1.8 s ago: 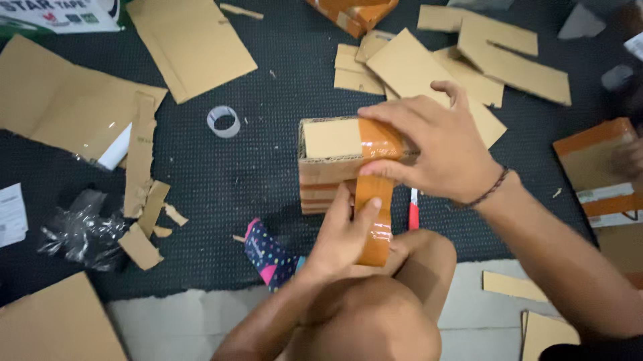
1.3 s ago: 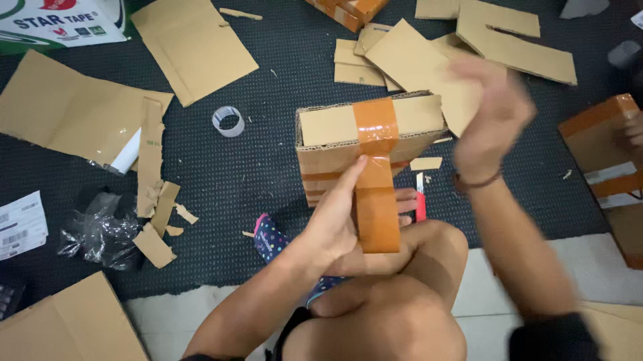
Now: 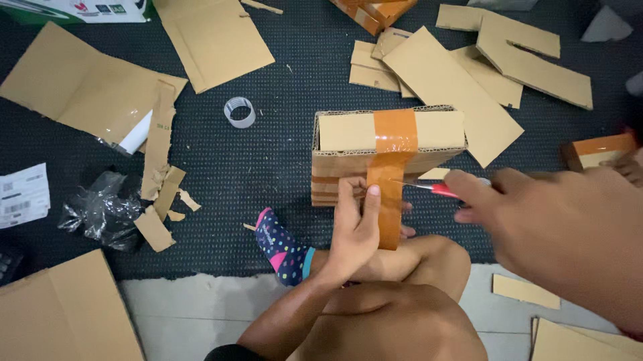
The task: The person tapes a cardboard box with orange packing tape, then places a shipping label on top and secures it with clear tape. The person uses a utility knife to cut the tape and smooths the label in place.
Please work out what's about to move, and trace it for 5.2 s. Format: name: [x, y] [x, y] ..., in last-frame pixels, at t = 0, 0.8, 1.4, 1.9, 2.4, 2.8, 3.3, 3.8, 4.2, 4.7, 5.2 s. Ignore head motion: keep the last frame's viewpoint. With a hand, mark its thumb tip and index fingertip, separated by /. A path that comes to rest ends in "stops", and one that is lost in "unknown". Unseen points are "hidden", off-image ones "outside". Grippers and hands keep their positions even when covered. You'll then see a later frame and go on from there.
cardboard box with orange tape stripes: [380, 152] [358, 146] [396, 161] [393, 142] [382, 180] [424, 153] [463, 145] [501, 140] [508, 120] [517, 128] [517, 128]
orange packing tape roll: [388, 223] [372, 215] [299, 127] [303, 102] [336, 93] [363, 103] [431, 121] [471, 119] [467, 87] [528, 207] [500, 258]
red utility knife: [444, 190] [385, 126] [481, 130] [418, 195] [438, 186] [464, 173] [526, 144] [526, 144] hidden hidden hidden
left hand: [374, 189]/[372, 187] [373, 219]/[363, 206] [366, 179]/[303, 129] [351, 153]/[300, 102] [339, 163]/[314, 98] [396, 106]/[353, 81] [489, 178]/[440, 100] [525, 165]/[472, 101] [497, 132]/[463, 78] [528, 241]/[528, 200] [477, 301]/[479, 274]
right hand: [475, 224]/[469, 183] [381, 154]/[389, 82] [457, 161]/[432, 101] [424, 154]/[436, 141] [452, 194]/[427, 163] [446, 203]/[463, 165] [540, 192]/[503, 129] [551, 184]/[575, 123] [585, 125]/[563, 93] outside/[619, 150] outside/[552, 89]

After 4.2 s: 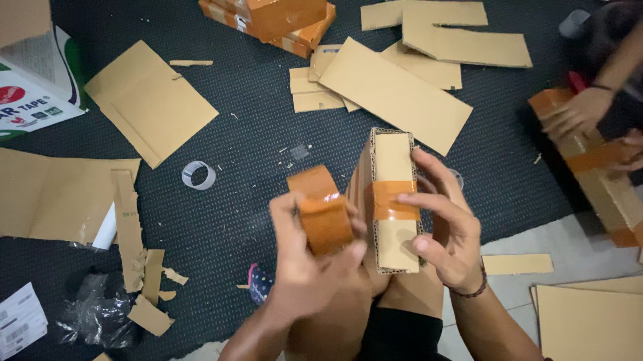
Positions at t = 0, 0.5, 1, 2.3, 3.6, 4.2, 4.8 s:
cardboard box with orange tape stripes: [387, 201] [396, 207] [396, 207] [396, 207] [396, 207] [411, 220] [439, 274]
orange packing tape roll: [321, 211] [405, 303] [409, 339] [437, 351] [450, 326] [462, 356] outside
left hand: [357, 246]/[316, 203] [411, 339]/[401, 301] outside outside outside/[501, 356] outside outside
right hand: [416, 238]/[402, 197] [472, 314]/[423, 287] [453, 203]/[373, 221] [434, 128]/[442, 122] [404, 122]/[410, 132] [420, 118]/[398, 143] [370, 133]/[355, 136]

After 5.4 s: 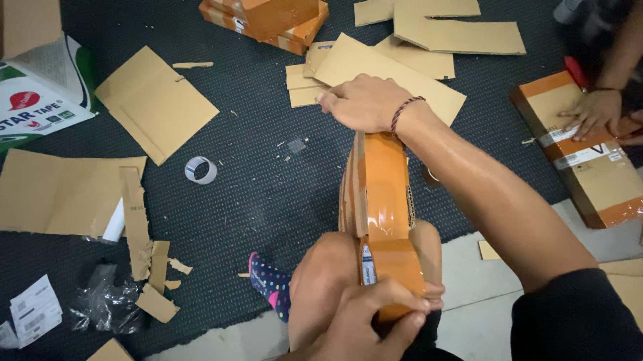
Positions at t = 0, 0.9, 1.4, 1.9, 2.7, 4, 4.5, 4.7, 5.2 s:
cardboard box with orange tape stripes: [377, 186] [349, 196] [317, 199] [327, 213] [305, 169] [326, 181] [327, 189] [333, 191] [322, 181]
orange packing tape roll: [392, 278] [361, 297] [331, 293] [327, 320] [304, 271] [321, 288] [333, 334] [266, 326] [275, 204]
red utility knife: hidden hidden hidden hidden [357, 152] [434, 254] [324, 232] [348, 237] [392, 190]
left hand: [420, 318]/[421, 307] [388, 331]/[385, 331] [337, 287]/[327, 260] [324, 272]/[336, 276] [311, 232]/[308, 235] [325, 262]/[322, 258] [347, 326]/[343, 320] [257, 344]/[258, 306] [318, 252]/[275, 209]
right hand: [326, 100]/[328, 114] [369, 294]/[369, 208] [319, 255]/[323, 232] [379, 228]/[365, 223] [375, 161]/[367, 159] [435, 310]/[448, 229] [332, 260]/[346, 207] [347, 259]/[352, 209] [393, 198]/[383, 182]

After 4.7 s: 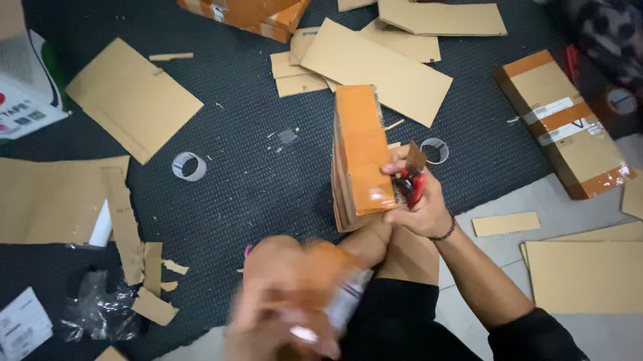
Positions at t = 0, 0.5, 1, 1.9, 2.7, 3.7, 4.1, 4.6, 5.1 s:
cardboard box with orange tape stripes: [362, 157] [349, 148] [349, 145] [348, 143] [348, 143] [348, 143] [346, 144] [359, 149] [366, 159]
orange packing tape roll: [327, 286] [308, 170] [300, 172] [280, 203] [373, 233] [365, 247] [361, 250] [368, 254] [381, 253]
red utility knife: [413, 183] [441, 144] [390, 182] stops
left hand: [320, 305]/[314, 267] [355, 218]/[309, 176] [347, 214]/[302, 173] [300, 231]/[274, 204] [401, 264]/[403, 232] [391, 250]/[383, 232] [388, 256]/[380, 241] [393, 263]/[392, 250] [403, 264]/[394, 252]
right hand: [384, 223]/[387, 171] [426, 159]/[411, 146] [385, 132]/[391, 115] [376, 195]/[373, 147] [358, 48]/[359, 49] [343, 51]/[351, 55] [351, 72]/[344, 88] [332, 29]/[324, 34] [318, 51]/[325, 54]

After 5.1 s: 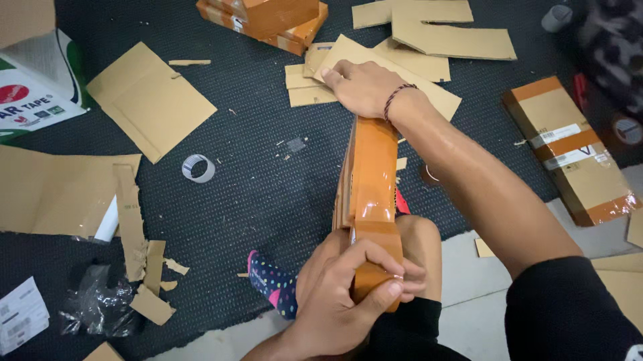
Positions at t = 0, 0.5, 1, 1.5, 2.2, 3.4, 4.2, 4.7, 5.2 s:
cardboard box with orange tape stripes: [368, 175] [351, 206] [341, 184] [324, 195] [330, 183] [309, 210] [295, 203] [225, 179] [239, 185]
orange packing tape roll: [377, 266] [372, 275] [346, 267] [333, 276] [320, 278] [317, 287] [241, 229] [176, 188] [172, 228]
red utility knife: [401, 202] [401, 202] [401, 202] [401, 202] [401, 202] [419, 281] [366, 209] [365, 172] [374, 185]
left hand: [398, 278]/[389, 266] [389, 288]/[386, 286] [361, 280]/[356, 277] [338, 285]/[325, 252] [315, 236]/[326, 234] [310, 255]/[310, 250] [254, 229]/[232, 215] [175, 180]/[160, 172] [148, 199]/[163, 198]
right hand: [329, 72]/[335, 73] [316, 168]/[298, 131] [349, 220]/[346, 180] [336, 236]/[332, 213] [409, 186]/[393, 178] [448, 300]/[398, 265] [312, 236]/[338, 192] [357, 179]/[363, 170] [306, 180]/[313, 189]

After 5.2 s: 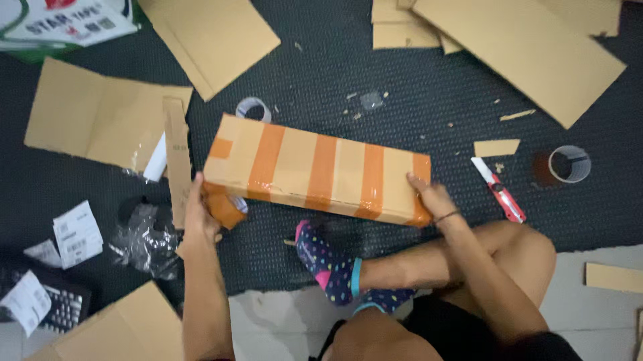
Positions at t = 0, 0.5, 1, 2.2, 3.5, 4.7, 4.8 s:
cardboard box with orange tape stripes: [320, 170] [364, 170] [368, 170] [363, 164] [390, 141] stops
orange packing tape roll: [225, 208] [274, 236] [243, 218] [247, 205] [306, 213] stops
left hand: [198, 169]/[216, 165] [259, 204]/[280, 206] [257, 199]/[235, 200] [262, 168]/[236, 176] [301, 203]/[291, 189] [312, 211]/[309, 197] [314, 211]/[311, 199]
right hand: [406, 171]/[406, 180] [443, 144]/[459, 131] [447, 152]/[462, 133] [426, 127]/[439, 99] [305, 199]/[306, 191] [279, 149]/[284, 142] [279, 150]/[284, 143]

